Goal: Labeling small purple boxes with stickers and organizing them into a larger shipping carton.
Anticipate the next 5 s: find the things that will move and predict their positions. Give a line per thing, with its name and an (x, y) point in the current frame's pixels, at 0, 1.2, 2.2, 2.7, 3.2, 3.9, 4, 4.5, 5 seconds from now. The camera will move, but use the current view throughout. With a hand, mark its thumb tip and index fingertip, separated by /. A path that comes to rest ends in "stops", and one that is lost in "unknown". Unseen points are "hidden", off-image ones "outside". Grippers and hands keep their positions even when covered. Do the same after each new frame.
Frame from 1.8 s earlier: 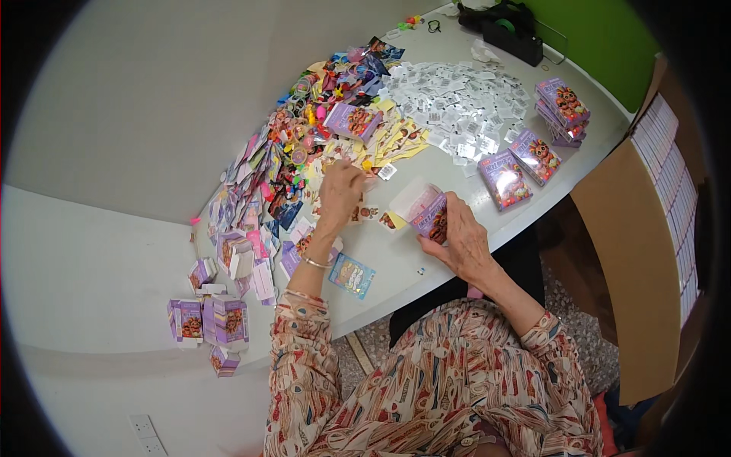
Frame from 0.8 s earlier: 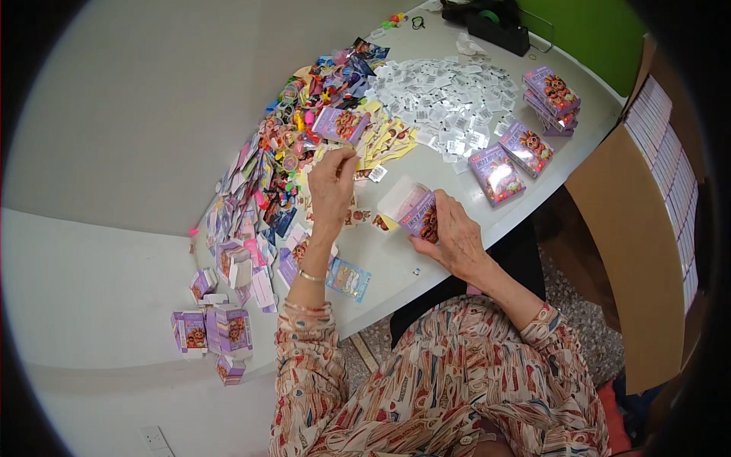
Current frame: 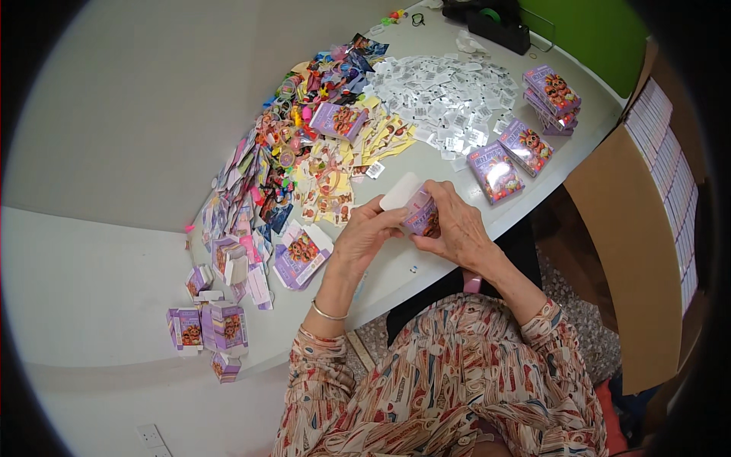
purple cartoon box: (419, 213) (430, 219) (437, 224) (485, 164) (506, 165) stops
purple cartoon box: (338, 120) (338, 120) (338, 120) (343, 122) (356, 133) (444, 212) (446, 216) (429, 222) (434, 213)
yellow-backed sticker: (383, 219) (383, 219) (383, 219) (383, 219) (383, 219) (387, 214) (388, 215) (391, 213) (410, 213)
left hand: (398, 208)/(403, 197) (413, 207)/(414, 193) (421, 231)/(418, 208) (362, 129)/(328, 114) (353, 164)/(343, 151) (388, 231)/(376, 212) (389, 229)/(376, 211) (395, 222)/(388, 213) (407, 214)/(404, 207)
right hand: (420, 237)/(428, 181) (428, 240)/(439, 189) (432, 243)/(445, 188) (476, 172)/(498, 128) (409, 217)/(414, 199) (453, 235)/(461, 188) (457, 241)/(464, 199) (442, 246)/(452, 214) (441, 239)/(448, 192)

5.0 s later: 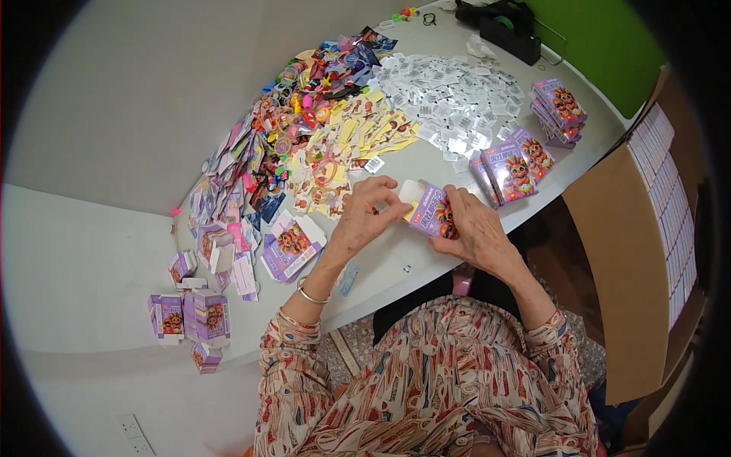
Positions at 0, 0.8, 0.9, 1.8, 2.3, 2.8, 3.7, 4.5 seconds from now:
purple cartoon box: (434, 213) (435, 205) (433, 206) (425, 204) (422, 199) (427, 203) (444, 216) (426, 209)
clear packet with pink trinket: hidden hidden hidden (329, 159) (396, 181) hidden hidden hidden
left hand: (404, 211)/(401, 204) (369, 162)/(358, 162) (364, 161)/(356, 163) (318, 156)/(322, 149) (380, 176)/(383, 169) (414, 185)/(415, 169) (423, 135)/(415, 130) (396, 198)/(398, 188)
right hand: (437, 240)/(448, 192) (427, 231)/(449, 181) (429, 230)/(450, 181) (425, 229)/(442, 178) (420, 227)/(440, 176) (423, 225)/(442, 174) (428, 239)/(456, 190) (419, 228)/(442, 181)

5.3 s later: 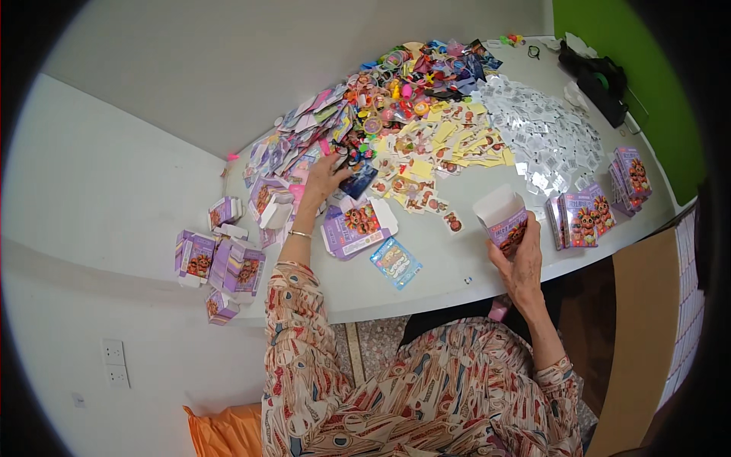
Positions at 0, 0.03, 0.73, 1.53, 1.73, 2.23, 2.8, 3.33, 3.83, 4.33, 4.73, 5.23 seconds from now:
purple cartoon box: (508, 230) (509, 230) (501, 230) (496, 230) (494, 230) (495, 231) (497, 228) (494, 228) (494, 226) (493, 226) (499, 224) (504, 231)
purple card packet: hidden hidden hidden (428, 177) (467, 188) hidden hidden hidden hidden hidden hidden hidden
left hand: (348, 171)/(337, 156) (347, 169)/(336, 156) (299, 164)/(298, 165) (401, 162)/(402, 159) (439, 174)/(442, 169) (479, 217)/(483, 209) (474, 220)/(474, 217) (425, 147)/(419, 146) (401, 147)/(402, 147) (403, 154)/(401, 152) (480, 200)/(488, 193) (486, 214)/(487, 214)
right hand: (495, 244)/(526, 210) (495, 244)/(526, 210) (490, 245)/(523, 212) (483, 249)/(520, 213) (481, 249)/(516, 213) (482, 252)/(519, 215) (484, 249)/(520, 211) (483, 249)/(518, 213) (482, 248)/(519, 212) (481, 248)/(517, 214) (486, 245)/(523, 211) (489, 253)/(529, 203)

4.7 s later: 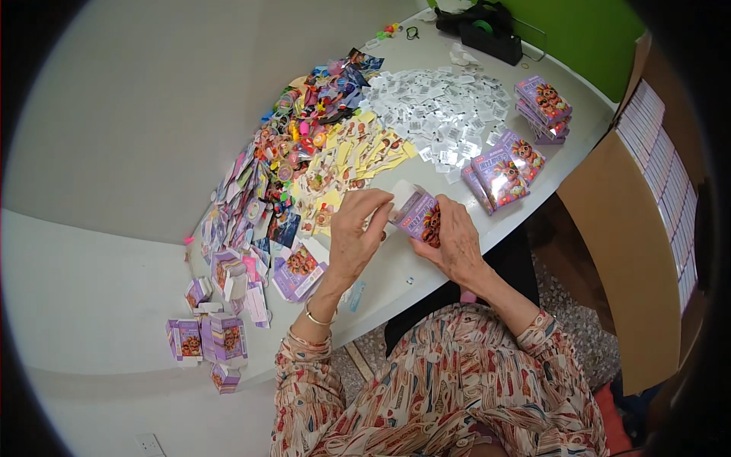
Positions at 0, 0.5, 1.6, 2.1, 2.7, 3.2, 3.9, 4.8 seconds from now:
purple cartoon box: (500, 177) (500, 177) (500, 177) (500, 177) hidden hidden (469, 194) (457, 191)
purple cartoon box: (420, 217) (427, 221) (435, 222) (440, 224) (505, 174) (502, 174) (491, 181) (483, 176)
purple cartoon box: (524, 155) (524, 155) (524, 155) (524, 155) (522, 151) (510, 153) (510, 161) (500, 166)
left hand: (384, 206)/(389, 196) (400, 214)/(402, 214) (415, 216)/(415, 202) (417, 240)/(419, 211) (464, 166)/(468, 150) (487, 189)/(460, 159) (459, 205)/(447, 176) (466, 205)/(447, 171)
right hand: (417, 241)/(438, 195) (423, 247)/(439, 185) (428, 245)/(439, 198) (424, 245)/(439, 197) (530, 158)/(545, 151) (517, 164)/(533, 152) (511, 169)/(522, 153) (505, 163)/(500, 165)

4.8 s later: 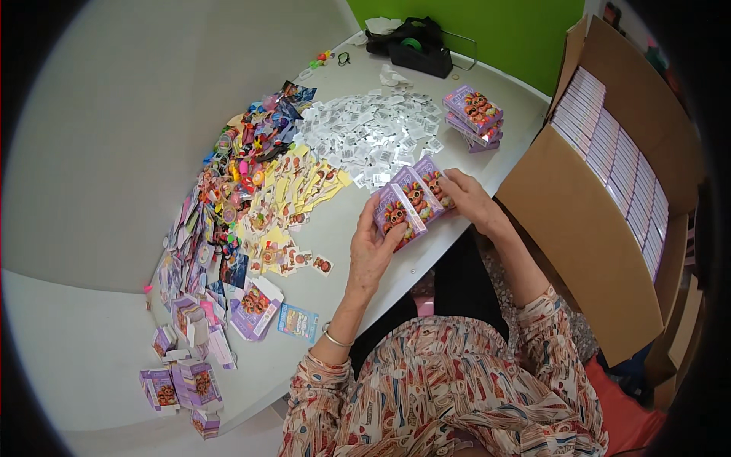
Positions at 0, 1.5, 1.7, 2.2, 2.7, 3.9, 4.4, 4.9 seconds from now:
purple cartoon box: (394, 214) (394, 251) (395, 249) (418, 212) (423, 203) (426, 197) (427, 192) (433, 186)
purple cartoon box: (416, 197) (422, 192) (422, 192) (422, 192) (448, 176) (438, 182) (439, 180) (446, 173)
purple cartoon box: (413, 206) (413, 206) (413, 206) hidden hidden (384, 206) (407, 199) (419, 192)
purple cartoon box: (435, 182) (467, 175) (467, 175) (467, 175) hidden (446, 176) (446, 174) (450, 167)
left hand: (404, 226)/(382, 195) (381, 239)/(382, 226) (381, 249)/(378, 221) (395, 207)/(387, 184) (406, 182)/(399, 172) (372, 206)/(360, 195) (404, 212)/(396, 196) (417, 212)/(408, 194)
right hand: (440, 178)/(436, 180) (405, 276)/(400, 218) (403, 276)/(399, 217) (461, 194)/(488, 155) (444, 184)/(463, 173) (438, 196)/(454, 171) (431, 215)/(456, 167) (428, 214)/(459, 158)

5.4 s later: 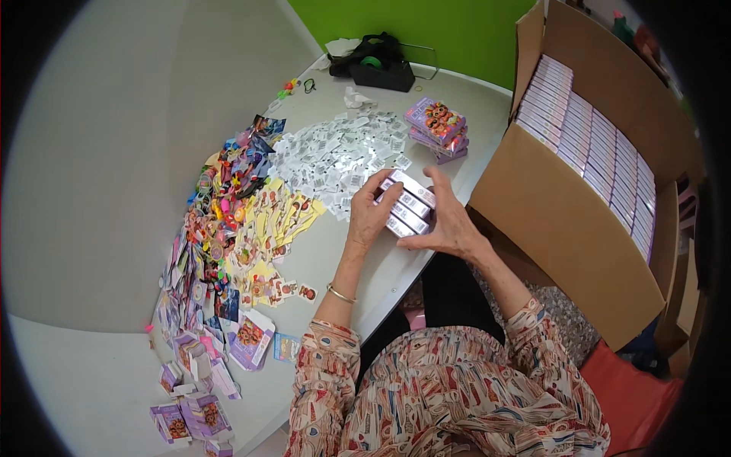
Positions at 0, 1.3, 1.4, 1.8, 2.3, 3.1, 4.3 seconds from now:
purple cartoon box: (435, 120) (440, 126) (439, 128) (422, 163) (421, 177) (405, 175) (406, 173)
purple cartoon box: hidden hidden hidden (436, 132) (436, 132) (436, 132) (420, 153)
left hand: (399, 187)/(395, 173) (445, 129)/(443, 100) (444, 134)/(443, 108) (418, 175)/(417, 140) (429, 171)/(427, 154) (411, 131)/(408, 131) (448, 140)/(444, 130)
right hand: (403, 245)/(429, 167) (399, 242)/(423, 182) (398, 242)/(423, 182) (399, 242)/(426, 181) (400, 248)/(448, 177) (404, 247)/(441, 173) (401, 243)/(440, 173)

